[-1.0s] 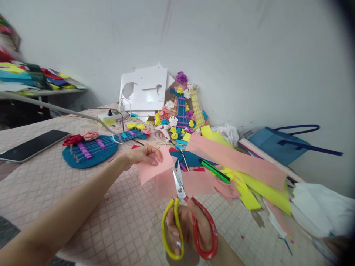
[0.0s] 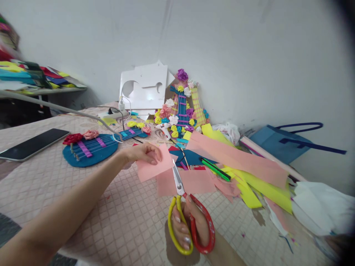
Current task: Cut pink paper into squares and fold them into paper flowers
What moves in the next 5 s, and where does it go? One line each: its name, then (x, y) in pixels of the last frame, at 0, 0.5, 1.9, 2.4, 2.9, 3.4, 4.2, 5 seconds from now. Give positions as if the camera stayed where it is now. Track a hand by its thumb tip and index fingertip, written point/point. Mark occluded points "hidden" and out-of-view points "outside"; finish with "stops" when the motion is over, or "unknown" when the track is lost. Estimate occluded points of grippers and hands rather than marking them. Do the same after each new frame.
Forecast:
scissors with red and yellow handles: (183, 199) (184, 198) (181, 196) (181, 195) (183, 195) (183, 195) (187, 194) (194, 187)
small pink paper square: (155, 166) (157, 167) (156, 171) (157, 170) (160, 173) (161, 174) (162, 177) (155, 165)
left hand: (156, 165)/(158, 162) (157, 168)/(160, 165) (160, 173)/(163, 170) (160, 172)/(163, 169) (162, 176)/(165, 173) (161, 177)/(165, 173) (163, 181)/(166, 178) (158, 162)/(159, 162)
right hand: (175, 203)/(168, 220) (176, 199)/(171, 224) (189, 193)/(173, 215) (183, 193)/(171, 214) (185, 191)/(174, 216) (193, 191)/(174, 217) (195, 190)/(173, 214) (198, 185)/(182, 201)

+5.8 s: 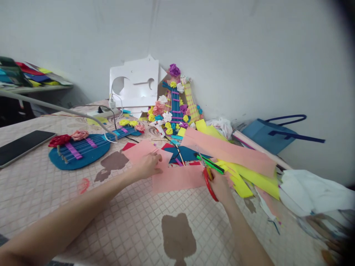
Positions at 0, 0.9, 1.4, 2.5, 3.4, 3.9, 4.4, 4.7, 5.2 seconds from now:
scissors with red and yellow handles: (206, 174) (218, 174) stops
pink paper strip: (177, 178) (176, 176) (175, 176) (174, 176) (170, 173) (179, 171) (174, 176) (180, 174) (183, 176)
left hand: (162, 172)/(161, 164) (156, 166)/(157, 165) (160, 168)/(160, 161) (156, 128)/(152, 131) (160, 168)/(159, 169) (159, 165)/(158, 164) (163, 172)/(164, 171) (168, 170)/(169, 165) (186, 174)/(180, 173)
right hand: (202, 173)/(205, 175) (210, 174)/(210, 176) (203, 177)/(203, 179) (203, 177)/(203, 179) (198, 168)/(198, 162) (208, 164)/(210, 162) (196, 168)/(195, 160) (206, 164)/(209, 157) (217, 160)/(212, 156)

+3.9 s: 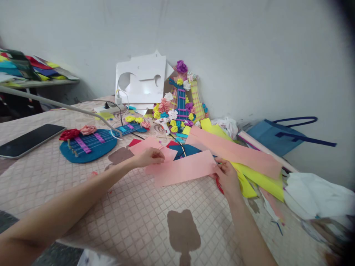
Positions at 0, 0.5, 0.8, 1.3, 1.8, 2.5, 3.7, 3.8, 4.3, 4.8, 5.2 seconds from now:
pink paper strip: (184, 169) (180, 174) (186, 171) (189, 174) (180, 183) (182, 176) (183, 179) (182, 182) (181, 187) (186, 181) (185, 182)
left hand: (164, 162)/(164, 161) (169, 169)/(170, 168) (174, 167)/(174, 162) (192, 172)/(185, 170) (185, 163)/(175, 166) (179, 150)/(182, 158) (186, 173)/(178, 175) (185, 176)/(177, 176) (183, 184)/(172, 178) (180, 178)/(175, 175) (177, 184)/(177, 176)
right hand: (213, 163)/(215, 161) (202, 167)/(200, 158) (212, 163)/(215, 156) (223, 160)/(218, 156) (192, 170)/(192, 165) (195, 171)/(196, 174) (193, 169)/(193, 167) (196, 167)/(192, 168) (189, 174)/(190, 175) (195, 171)/(194, 171) (192, 173)/(193, 170)

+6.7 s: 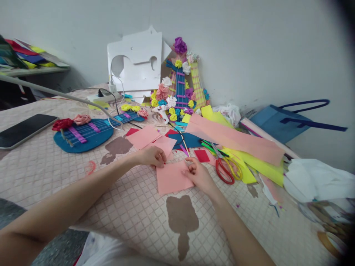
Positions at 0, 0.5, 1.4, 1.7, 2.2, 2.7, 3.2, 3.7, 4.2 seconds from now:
left hand: (164, 169)/(164, 164) (164, 168)/(166, 164) (162, 167)/(166, 166) (163, 167)/(167, 165) (163, 167)/(165, 171) (167, 179)/(165, 170) stops
right hand: (184, 171)/(184, 161) (185, 172)/(184, 161) (187, 172)/(185, 161) (188, 172)/(186, 161) (187, 173)/(186, 160) (192, 168)/(192, 156) (185, 187)/(182, 167) (196, 205)/(192, 181) unknown

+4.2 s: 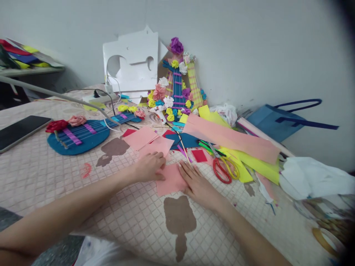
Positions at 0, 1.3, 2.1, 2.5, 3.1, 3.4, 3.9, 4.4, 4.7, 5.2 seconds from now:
scissors with red and yellow handles: (219, 160) (219, 160) (219, 160) (219, 160) (219, 160) (220, 159) (225, 157) (193, 160) (196, 159) (193, 161)
pink paper strip: (171, 180) (171, 180) (171, 174) (171, 171) (176, 163) (171, 159) (169, 161) (170, 169) (173, 166) (168, 168)
left hand: (164, 179)/(161, 170) (182, 167)/(182, 163) (184, 160)/(182, 159) (183, 156)/(176, 159) (177, 162)/(169, 161) (170, 159)/(166, 157) (168, 162)/(165, 160) (169, 169)/(164, 168) (169, 150)/(172, 149) (163, 169)/(166, 166)

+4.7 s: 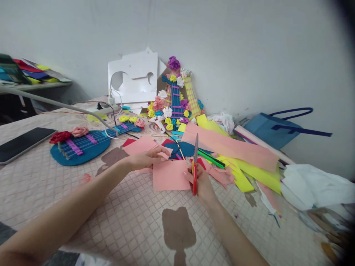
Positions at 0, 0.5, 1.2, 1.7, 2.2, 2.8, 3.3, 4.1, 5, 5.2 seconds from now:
scissors with red and yellow handles: (195, 168) (191, 170) (193, 170) (184, 185) (182, 186) stops
pink paper strip: (171, 175) (166, 178) (161, 174) (155, 156) (156, 156) stops
left hand: (167, 160)/(171, 158) (161, 179)/(165, 176) (160, 174)/(167, 170) (152, 151)/(156, 145) (153, 150)/(157, 145) (155, 155)/(159, 149) (154, 155)/(158, 151) (151, 154)/(156, 149) (153, 157)/(157, 153) (153, 157)/(156, 153)
right hand: (183, 173)/(190, 170) (180, 178)/(186, 173) (180, 175)/(185, 174) (192, 180)/(171, 198) (192, 180)/(169, 202) (192, 180)/(170, 203) (190, 182)/(175, 206) (187, 184)/(177, 206) stops

